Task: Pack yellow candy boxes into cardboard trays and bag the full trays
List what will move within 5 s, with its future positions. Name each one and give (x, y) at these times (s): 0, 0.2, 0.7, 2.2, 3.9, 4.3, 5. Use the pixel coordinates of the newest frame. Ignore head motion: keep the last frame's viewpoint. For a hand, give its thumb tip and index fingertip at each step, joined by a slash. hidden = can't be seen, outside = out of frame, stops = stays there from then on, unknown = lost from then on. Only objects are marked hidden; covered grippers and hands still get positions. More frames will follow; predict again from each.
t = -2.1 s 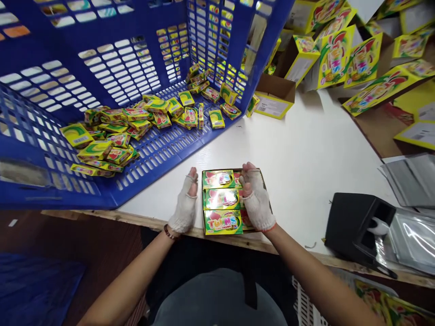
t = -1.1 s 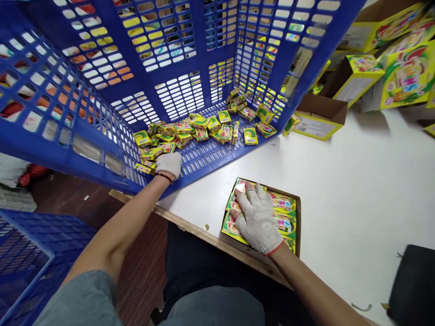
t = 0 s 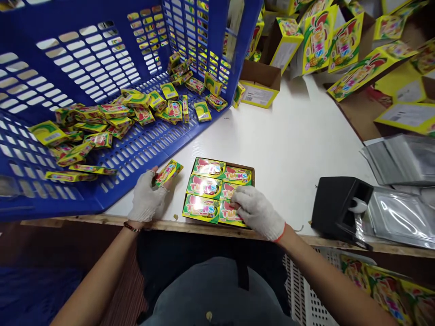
yellow candy box: (167, 173) (191, 180) (220, 195) hidden (233, 190) stops
yellow candy box: hidden hidden hidden (224, 182) (233, 170) stops
left hand: (171, 181)/(160, 169) (187, 188)/(174, 171) (212, 210)/(216, 187) (205, 183)/(215, 180) (231, 201)/(234, 184) (229, 199)/(233, 187) (231, 199)/(231, 187)
right hand: (234, 200)/(234, 209) (228, 206)/(228, 212) (230, 203)/(229, 175) (236, 172)/(224, 166) (417, 194)/(400, 191) (388, 193)/(386, 197) unknown

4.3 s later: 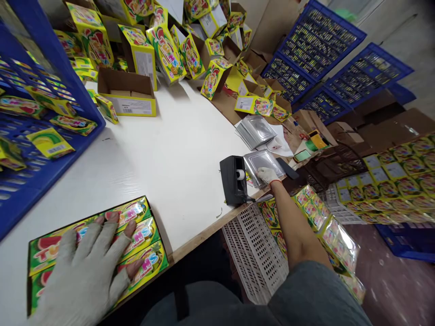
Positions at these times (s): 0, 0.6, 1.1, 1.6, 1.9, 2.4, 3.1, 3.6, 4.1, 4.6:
clear plastic cover: (262, 167) (263, 168) (263, 168) (268, 137) (102, 256) (87, 286) (96, 280) (102, 271) stops
left hand: (128, 259)/(137, 233) (129, 258)/(134, 236) (129, 260)/(129, 233) (128, 256)/(130, 227) outside (153, 236)/(155, 212) (164, 245)/(156, 210) (163, 237)/(156, 208) (162, 236)/(156, 208) (164, 242)/(156, 208)

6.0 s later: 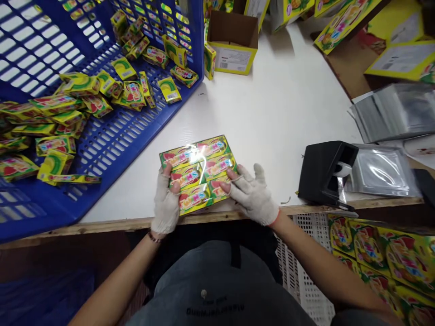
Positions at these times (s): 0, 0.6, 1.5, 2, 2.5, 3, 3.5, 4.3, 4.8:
cardboard tray filled with candy boxes: (200, 175) (217, 149) (219, 148) (217, 153) (217, 153) (219, 156) (216, 151) (217, 141) (216, 144)
clear plastic cover: (200, 173) (219, 148) (222, 147) (219, 152) (217, 151) (220, 155) (216, 149) (221, 140) (218, 142)
yellow candy box: (222, 185) (240, 164) (241, 161) (242, 165) (242, 166) hidden hidden hidden hidden
yellow candy box: (218, 166) (233, 145) (236, 144) (235, 146) (235, 148) hidden hidden hidden hidden
yellow candy box: (213, 147) (228, 127) (231, 126) (227, 129) (228, 130) hidden hidden hidden hidden
left hand: (174, 185)/(166, 165) (219, 186)/(217, 192) (219, 185)/(216, 191) (212, 192)/(218, 192) (229, 192)/(224, 189) (202, 152)/(200, 136) (209, 189)/(215, 188) (222, 179)/(222, 183) (222, 180)/(225, 183)
right hand: (228, 201)/(215, 191) (287, 188)/(280, 178) (318, 214)/(316, 220) (245, 196)/(245, 204) (226, 188)/(233, 199) (249, 166)/(251, 160) (237, 171)/(232, 153) (347, 193)/(339, 197) unknown

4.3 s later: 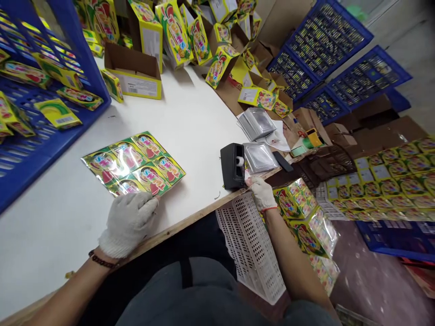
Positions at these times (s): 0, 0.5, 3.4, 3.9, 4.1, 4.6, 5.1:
cardboard tray filled with candy boxes: (136, 168) (135, 170) (351, 272) (344, 266) (344, 266) hidden hidden
clear plastic cover: (136, 166) (135, 169) (365, 272) (357, 263) (357, 263) hidden hidden
open yellow cardboard tray: (133, 72) (133, 72) (133, 72) (133, 72) (133, 72) (133, 72) (138, 86)

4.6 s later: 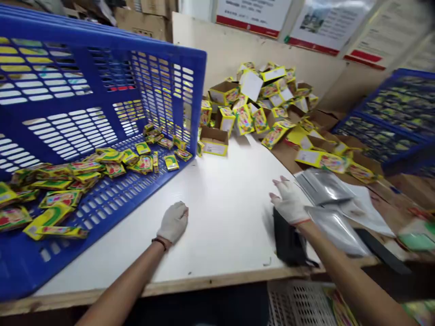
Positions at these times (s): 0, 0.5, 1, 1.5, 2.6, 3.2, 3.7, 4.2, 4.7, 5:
open yellow cardboard tray: (214, 141) (216, 144) (222, 212) (211, 239) (211, 239) (211, 239) (211, 239) (211, 239) (220, 232) (216, 231)
blue plastic crate: (95, 136) (95, 136) (95, 136) (35, 149) (86, 147) (58, 104) (6, 117) (46, 138) (77, 155) (77, 155)
yellow candy box: hidden hidden hidden hidden hidden hidden hidden (147, 265) (173, 250) (157, 237)
left hand: (186, 212)/(188, 216) (186, 217)/(188, 220) (182, 210)/(185, 204) (143, 207)/(148, 199) unknown
right hand: (272, 193)/(271, 181) (217, 151)/(217, 153) (239, 205)/(230, 204) outside (95, 299)/(105, 306) (34, 124)/outside outside unknown

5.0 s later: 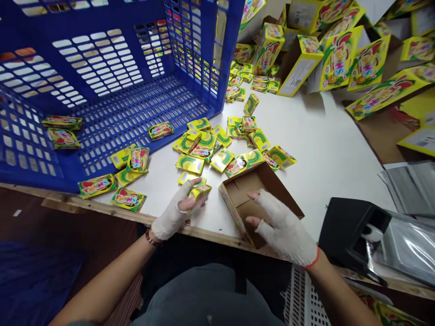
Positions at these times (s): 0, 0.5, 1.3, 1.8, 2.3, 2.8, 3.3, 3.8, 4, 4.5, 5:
open yellow cardboard tray: (260, 203) (254, 205) (251, 212) stops
yellow candy box: (199, 192) (249, 198) (227, 224) stops
yellow candy box: (190, 179) (190, 179) (190, 179) (195, 186) (240, 199) (228, 207) stops
yellow candy box: (190, 164) (190, 164) (190, 164) (190, 164) (193, 164) (193, 168) (243, 180) (238, 187) (230, 187) (227, 190) (225, 189)
left hand: (201, 200)/(206, 183) (222, 184)/(222, 184) (206, 208)/(207, 205) (194, 192)/(192, 185) (192, 174)/(198, 165) (193, 172)/(192, 171) (228, 192)/(228, 179) (222, 183)/(224, 170) (224, 190)/(227, 170) (221, 190)/(226, 169) (219, 168)/(215, 163)
right hand: (246, 218)/(243, 201) (253, 198)/(257, 200) (230, 222)/(228, 219) (230, 202)/(229, 205) (242, 199)/(234, 190) (228, 199)/(226, 198) (243, 188)/(246, 172) (251, 190)/(241, 184) (241, 189)/(234, 186) (232, 195)/(227, 191) (233, 203)/(225, 196)

